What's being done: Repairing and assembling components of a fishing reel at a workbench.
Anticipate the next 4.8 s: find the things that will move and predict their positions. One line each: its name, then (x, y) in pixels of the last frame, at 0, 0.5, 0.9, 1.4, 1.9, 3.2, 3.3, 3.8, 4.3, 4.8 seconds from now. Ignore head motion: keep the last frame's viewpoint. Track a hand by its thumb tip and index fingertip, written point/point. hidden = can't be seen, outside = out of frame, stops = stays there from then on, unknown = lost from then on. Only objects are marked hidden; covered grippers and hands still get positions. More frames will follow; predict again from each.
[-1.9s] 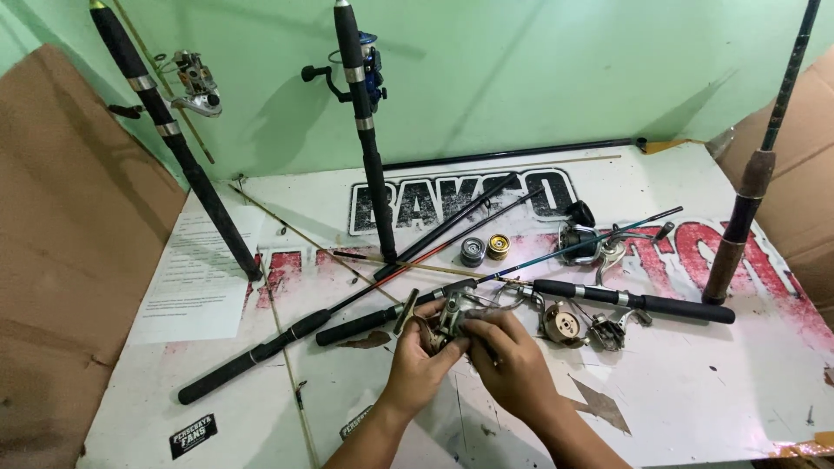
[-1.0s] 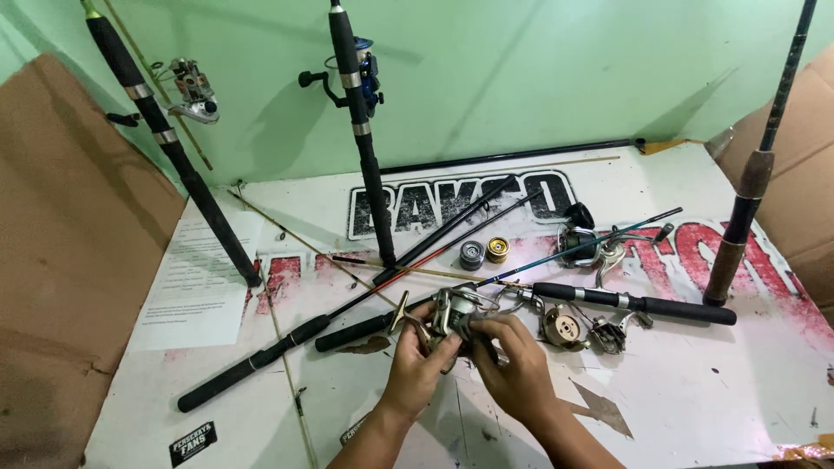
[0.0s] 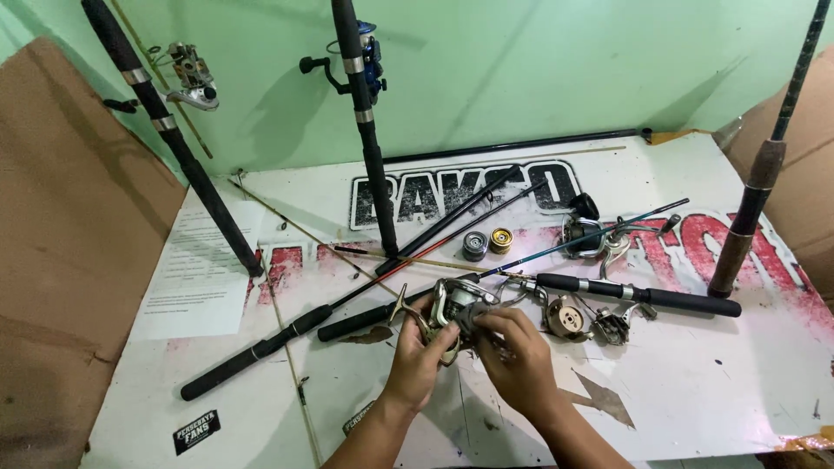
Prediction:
left hand: (450, 331)/(442, 297) (452, 333)/(444, 298) (449, 332)/(441, 294) (466, 324)/(451, 290) (464, 332)/(450, 296) stops
right hand: (480, 340)/(478, 322) (481, 335)/(483, 316) (477, 338)/(474, 316) (485, 324)/(487, 308) (490, 326)/(490, 304) (481, 329)/(478, 309) (489, 323)/(486, 302) (487, 328)/(482, 308) (478, 332)/(473, 312) (476, 338)/(470, 315)

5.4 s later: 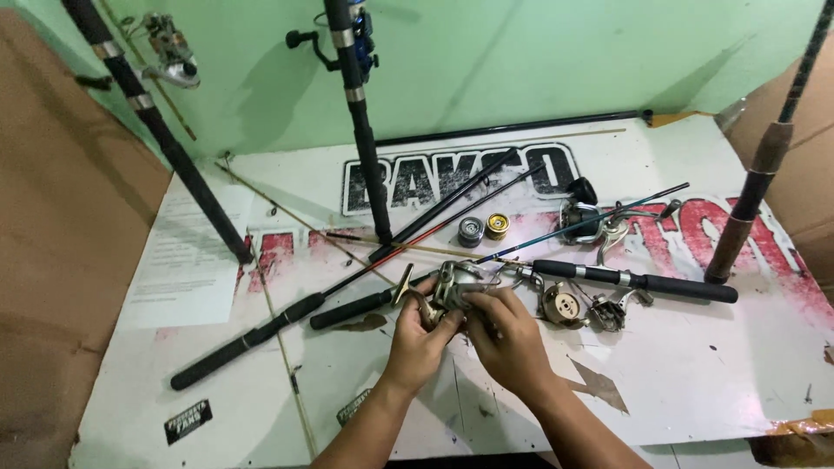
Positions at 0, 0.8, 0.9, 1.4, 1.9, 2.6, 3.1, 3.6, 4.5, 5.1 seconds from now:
silver spinning fishing reel: (448, 293) (447, 294) (445, 300) (448, 298) (445, 294) (435, 302) (439, 312) (442, 327) stops
small grey cloth: (474, 298) (470, 300) (473, 306) (476, 303) (472, 298) (483, 311) (488, 293) stops
left hand: (457, 318)/(446, 282) (455, 318)/(444, 282) (457, 320)/(444, 286) (461, 320)/(450, 285) (456, 317)/(446, 280) (432, 313)/(415, 283) (433, 317)/(422, 287) (425, 312)/(429, 303) (429, 309)/(435, 307) (433, 307)/(437, 308)
right hand: (473, 316)/(468, 295) (466, 325)/(464, 302) (475, 320)/(472, 300) (475, 321)/(470, 302) (474, 318)/(470, 297) (492, 317)/(479, 298) (490, 310)/(481, 288) (483, 336)/(472, 316) (482, 341)/(475, 323) (483, 343)/(475, 326)

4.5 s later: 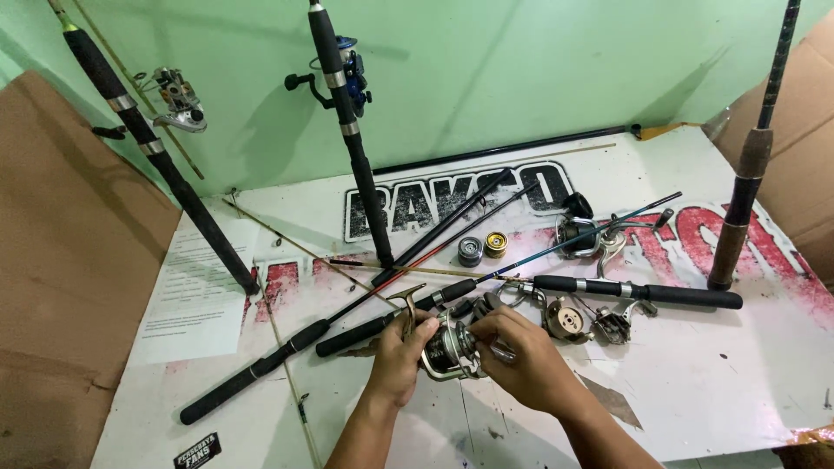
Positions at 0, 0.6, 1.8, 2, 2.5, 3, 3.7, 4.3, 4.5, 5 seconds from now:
silver spinning fishing reel: (442, 347) (443, 348) (444, 329) (444, 331) (447, 337) (441, 343) (447, 336) (446, 341) stops
left hand: (430, 325)/(436, 323) (435, 323)/(438, 324) (445, 341)/(434, 299) (437, 339)/(432, 308) (432, 320)/(437, 313) (425, 318)/(437, 316) (420, 311)/(439, 313) (420, 314)/(438, 318) (421, 311)/(442, 318) (415, 306)/(441, 318)
right hand: (483, 353)/(474, 336) (483, 356)/(474, 339) (486, 328)/(483, 328) (485, 331)/(479, 325) (477, 340)/(475, 334) (474, 354)/(473, 336) (482, 346)/(482, 342) (478, 352)/(475, 343) (480, 354)/(477, 342) (471, 350)/(472, 340)

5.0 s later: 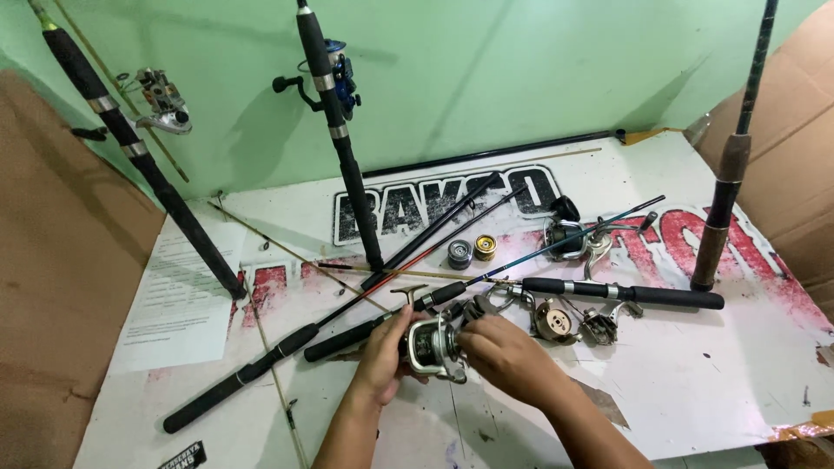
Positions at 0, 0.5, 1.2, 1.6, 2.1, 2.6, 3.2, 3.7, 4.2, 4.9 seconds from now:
silver spinning fishing reel: (430, 345) (432, 344) (438, 318) (435, 315) (435, 317) (441, 314) (435, 325) stops
left hand: (405, 308)/(430, 319) (403, 319)/(423, 317) (412, 292)/(430, 293) (410, 281)/(427, 285) (404, 286)/(419, 288) (409, 299)/(422, 285) (398, 300)/(413, 294) (405, 305)/(420, 298) (404, 304)/(419, 298) (407, 311)/(420, 300)
right hand: (461, 350)/(461, 340) (466, 340)/(466, 352) (465, 317)/(464, 317) (463, 326)/(462, 313) (478, 301)/(471, 308) (474, 312)/(472, 312) (473, 312)/(472, 323) (468, 331)/(466, 324) (472, 332)/(467, 320) (474, 319)/(472, 330)

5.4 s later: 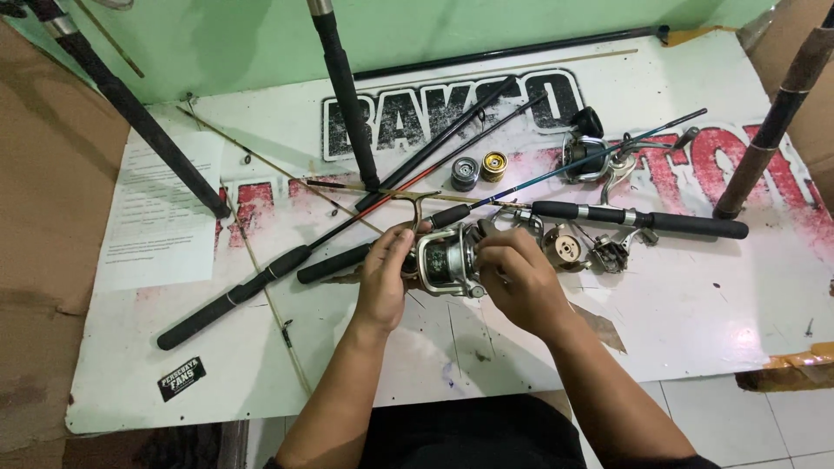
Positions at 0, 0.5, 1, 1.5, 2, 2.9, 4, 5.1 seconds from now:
silver spinning fishing reel: (442, 259) (442, 259) (442, 267) (441, 266) (437, 266) (434, 252) (438, 245) (452, 243)
red fishing rod with black grip: (310, 249) (310, 249) (310, 249) (310, 249) (310, 249) (310, 249) (310, 249) (341, 217)
blue fishing rod with black grip: (469, 208) (469, 208) (469, 208) (469, 208) (469, 208) (469, 208) (469, 208) (478, 191)
thin tan rod tip section: (274, 310) (274, 310) (274, 310) (274, 310) (274, 310) (274, 310) (294, 306) (339, 258)
left hand: (405, 232)/(422, 226) (401, 233)/(419, 224) (408, 242)/(424, 235) (441, 275)/(425, 242) (431, 271)/(411, 240) (429, 256)/(416, 228) (313, 318)/(278, 282) (346, 267)/(330, 253)
right hand: (482, 253)/(474, 257) (478, 263)/(476, 259) (484, 270)/(479, 265) (475, 263)/(475, 257) (470, 265)/(472, 264) (470, 257)/(463, 250) (450, 239)/(460, 221) (461, 239)/(474, 219)

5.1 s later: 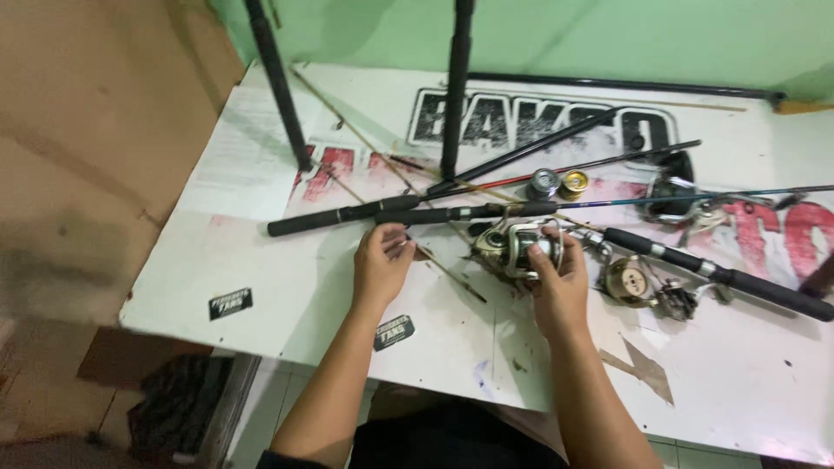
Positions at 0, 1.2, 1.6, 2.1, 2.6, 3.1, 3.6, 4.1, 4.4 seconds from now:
silver spinning fishing reel: (521, 248) (506, 255) (500, 260) (502, 255) (498, 261) stops
left hand: (412, 247)/(400, 230) (504, 269)/(495, 233) (494, 264)/(483, 236) (501, 266)/(488, 235) (496, 270)/(483, 240) (498, 276)/(482, 239) (500, 279)/(484, 242) stops
right hand: (533, 246)/(548, 231) (540, 267)/(539, 238) (534, 271)/(536, 256) (544, 264)/(546, 255) (532, 273)/(535, 263) (539, 271)/(535, 266) (536, 271)/(532, 267) (535, 278)/(535, 262) (532, 280)/(532, 264)

